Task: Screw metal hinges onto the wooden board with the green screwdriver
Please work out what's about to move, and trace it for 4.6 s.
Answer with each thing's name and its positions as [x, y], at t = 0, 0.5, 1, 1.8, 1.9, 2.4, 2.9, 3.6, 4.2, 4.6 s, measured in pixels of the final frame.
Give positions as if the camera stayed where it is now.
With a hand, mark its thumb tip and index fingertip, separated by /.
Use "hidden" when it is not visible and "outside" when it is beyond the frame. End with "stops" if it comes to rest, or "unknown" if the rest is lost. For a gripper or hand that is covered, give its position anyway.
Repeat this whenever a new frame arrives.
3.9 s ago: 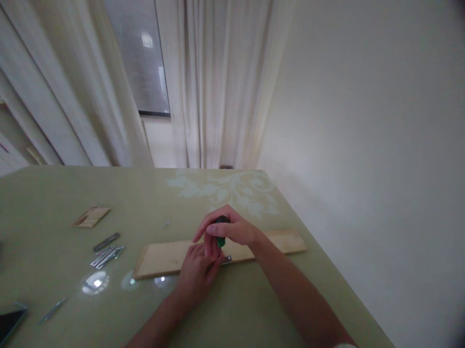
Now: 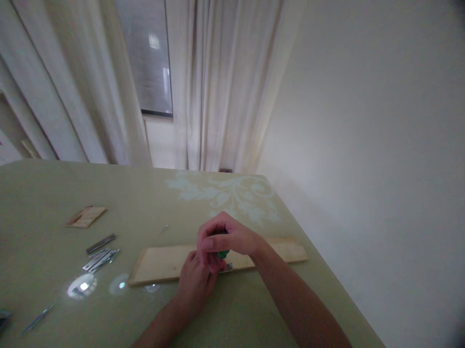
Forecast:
green-handled screwdriver: [222, 252] [226, 260] [212, 243] [223, 245] [219, 249] [218, 246] [231, 238] [224, 223] [220, 247] [232, 242]
long wooden board: [231, 259] [220, 260] [226, 259] [229, 257] [225, 261] [225, 260] [220, 259] [221, 261] [223, 258] [219, 263]
right hand: [198, 248]/[210, 263] [205, 242]/[217, 270] [185, 226]/[208, 248] [197, 233]/[216, 248] [199, 217]/[217, 238] [196, 223]/[204, 241] [219, 219]/[217, 246] [209, 204]/[213, 230] [192, 224]/[214, 239] [216, 223]/[219, 254]

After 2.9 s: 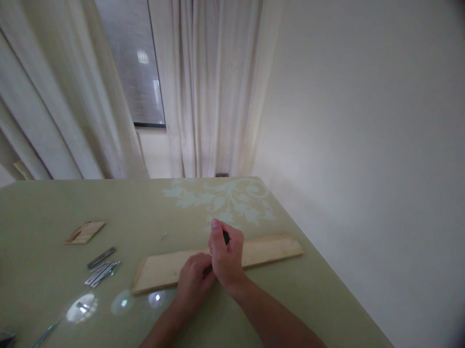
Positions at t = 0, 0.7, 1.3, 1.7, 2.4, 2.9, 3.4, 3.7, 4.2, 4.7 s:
green-handled screwdriver: [225, 238] [218, 225] [215, 246] [226, 241] [214, 237] [219, 252] [229, 235] [215, 239] [226, 227] [218, 252]
left hand: [213, 269]/[216, 275] [216, 265]/[220, 270] [221, 263]/[220, 271] [216, 268]/[222, 273] [220, 267]/[220, 269] [218, 266]/[218, 272] [213, 268]/[219, 270] [216, 265]/[219, 267] [217, 267]/[219, 272] [221, 265]/[222, 271]
right hand: [213, 221]/[214, 247] [203, 208]/[209, 232] [187, 227]/[210, 240] [210, 225]/[215, 254] [194, 228]/[211, 244] [196, 237]/[200, 254] [218, 222]/[207, 228] [196, 238]/[188, 246] [215, 212]/[206, 211] [203, 253]/[187, 252]

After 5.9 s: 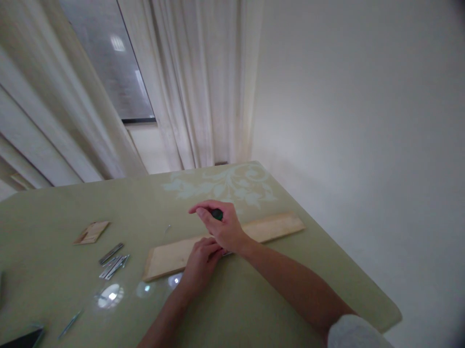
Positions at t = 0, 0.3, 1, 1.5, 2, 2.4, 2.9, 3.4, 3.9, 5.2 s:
green-handled screwdriver: [217, 216] [218, 234] [261, 237] [248, 236] [279, 250] [281, 251] [282, 252] [253, 239] [252, 241] [238, 222]
long wooden board: [227, 244] [226, 243] [225, 241] [222, 235] [220, 232] [220, 233] [223, 234] [222, 240] stops
metal hinge: [227, 253] [227, 252] [226, 248] [224, 240] [223, 235] [223, 234] [225, 239] [225, 238] [226, 243] [229, 250]
right hand: [196, 207]/[189, 211] [196, 226]/[190, 230] [255, 206]/[257, 204] [236, 250]/[233, 230] [239, 234]/[235, 232] [234, 233]/[226, 219] [237, 239]/[231, 233] [246, 237]/[240, 234] [246, 241]/[245, 240] [236, 208]/[239, 202]

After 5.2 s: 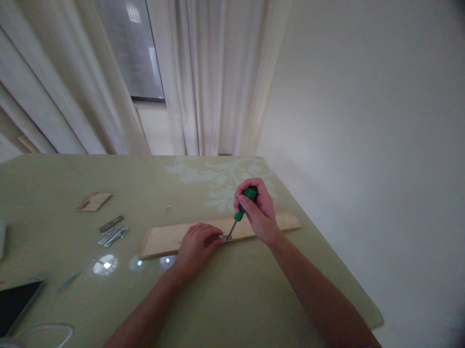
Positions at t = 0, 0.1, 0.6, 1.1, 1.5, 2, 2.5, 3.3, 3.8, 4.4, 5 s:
green-handled screwdriver: [240, 211] [235, 210] [228, 210] [224, 214] [223, 218] [223, 219] [217, 224] [220, 232] [223, 228] [228, 216] [228, 219]
right hand: [240, 196]/[243, 191] [233, 194]/[236, 191] [225, 199]/[228, 196] [221, 210]/[219, 206] [216, 222]/[220, 204] [219, 218]/[223, 201] [220, 230]/[225, 234] [227, 233]/[234, 235] [232, 229]/[233, 231] [231, 229]/[236, 214] [232, 220]/[230, 215]

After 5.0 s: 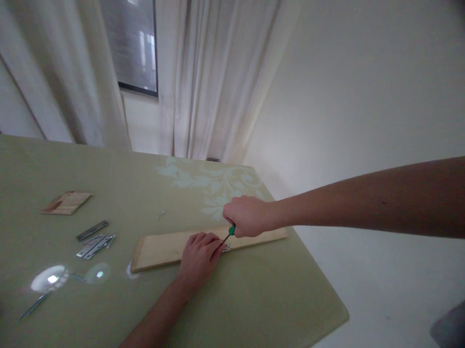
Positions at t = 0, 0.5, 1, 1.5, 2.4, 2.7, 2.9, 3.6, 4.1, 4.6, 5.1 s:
green-handled screwdriver: [232, 230] [224, 242] [230, 230] [232, 234] [229, 231] [224, 239] [226, 238] [226, 238] [230, 231] [225, 240] [230, 234]
right hand: [237, 231]/[233, 226] [232, 239]/[242, 239] [234, 230]/[233, 225] [235, 231]/[232, 229] [229, 231]/[232, 223] [230, 232]/[233, 234] [235, 230]/[237, 234] [230, 235]/[235, 236] [233, 239]/[234, 225] [231, 234]/[237, 233] [234, 233]/[232, 229]

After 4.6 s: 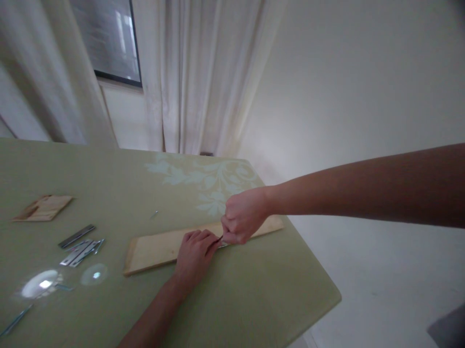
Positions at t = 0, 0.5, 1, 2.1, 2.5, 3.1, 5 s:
green-handled screwdriver: [223, 236] [228, 229] [227, 230] [223, 238] [232, 233] [224, 233] hidden
right hand: [229, 229]/[235, 228] [232, 229]/[230, 224] [231, 228]/[228, 226] [228, 228]/[227, 228] [239, 227]/[236, 226] [235, 227]/[238, 231] unknown

